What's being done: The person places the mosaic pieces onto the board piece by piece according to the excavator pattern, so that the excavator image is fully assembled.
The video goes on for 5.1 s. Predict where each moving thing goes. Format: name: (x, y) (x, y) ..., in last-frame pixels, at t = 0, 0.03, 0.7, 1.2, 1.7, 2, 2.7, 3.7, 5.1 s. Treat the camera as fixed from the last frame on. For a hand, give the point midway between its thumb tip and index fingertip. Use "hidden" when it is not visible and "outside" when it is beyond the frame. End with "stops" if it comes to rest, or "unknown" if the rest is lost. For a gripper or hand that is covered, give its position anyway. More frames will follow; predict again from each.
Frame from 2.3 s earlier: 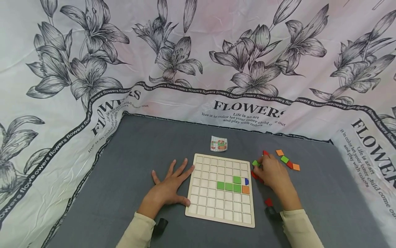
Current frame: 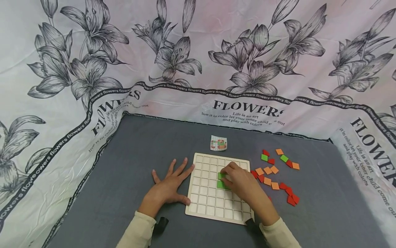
red quarter-circle tile: (268, 202) (268, 202) (268, 202) (268, 202) (268, 202) (267, 201) hidden (238, 173) (229, 178)
right hand: (224, 177) (224, 177) (224, 178) (244, 172) (266, 189) (269, 199) (264, 198) (240, 174) (232, 177)

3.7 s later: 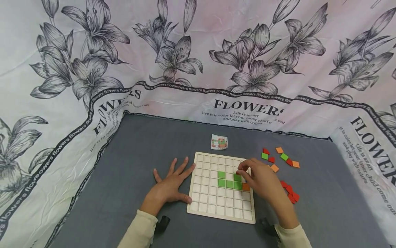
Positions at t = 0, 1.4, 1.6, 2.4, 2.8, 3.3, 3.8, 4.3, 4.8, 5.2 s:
red quarter-circle tile: (239, 172) (229, 177) stops
red quarter-circle tile: (255, 172) (255, 172) (255, 172) (255, 172) (255, 172) (255, 172) (255, 172) (254, 172) (250, 169) (245, 174)
right hand: (240, 173) (233, 176) (233, 176) (233, 177) (235, 176) (245, 172) (259, 171) (256, 173) (254, 171) (248, 173)

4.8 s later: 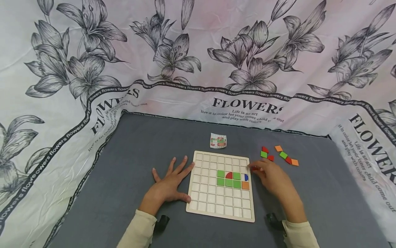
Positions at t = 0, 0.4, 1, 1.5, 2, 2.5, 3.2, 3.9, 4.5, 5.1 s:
red quarter-circle tile: (249, 167) (244, 172) (225, 184) (220, 189) stops
right hand: (253, 169) (248, 171) (230, 183) (225, 188) (225, 190) (223, 192) (232, 185) (262, 177) (269, 179) (263, 180)

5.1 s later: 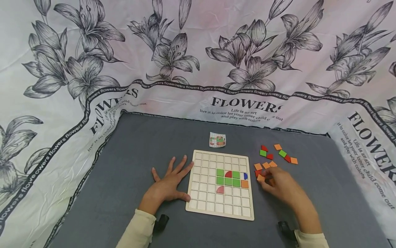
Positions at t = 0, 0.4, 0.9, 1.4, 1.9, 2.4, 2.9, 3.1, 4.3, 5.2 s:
orange square tile: (260, 178) (243, 182) (230, 189) stops
orange square tile: (274, 181) (274, 181) (274, 181) (274, 181) (274, 181) (274, 181) (274, 181) (274, 181) (263, 179) (237, 191)
right hand: (262, 179) (245, 183) (232, 190) (230, 192) (230, 192) (232, 192) (258, 180) (266, 180) (265, 180) (239, 192)

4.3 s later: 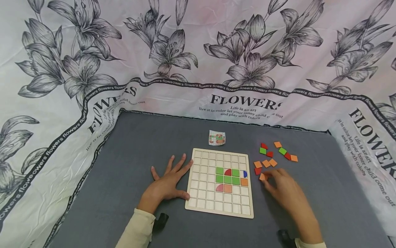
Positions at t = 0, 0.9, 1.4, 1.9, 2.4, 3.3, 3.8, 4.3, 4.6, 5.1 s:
orange square tile: (262, 177) (237, 189) stops
red quarter-circle tile: (257, 172) (257, 172) (257, 172) (257, 172) (257, 172) (255, 171) (256, 177) (251, 186) (246, 190) (244, 190)
right hand: (265, 178) (239, 190) (239, 192) (240, 191) (265, 179) (256, 173) (258, 178) (253, 185) (248, 190) (245, 192)

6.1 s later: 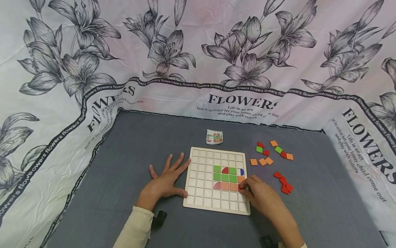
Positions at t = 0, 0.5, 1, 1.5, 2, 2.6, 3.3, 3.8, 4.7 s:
red quarter-circle tile: (283, 181) (283, 181) (283, 181) (283, 180) (283, 180) (284, 179) (253, 178) (228, 186) (217, 193)
right hand: (244, 191) (253, 186) (271, 180) (277, 179) (284, 180) (285, 180) (256, 179) (232, 187) (221, 193)

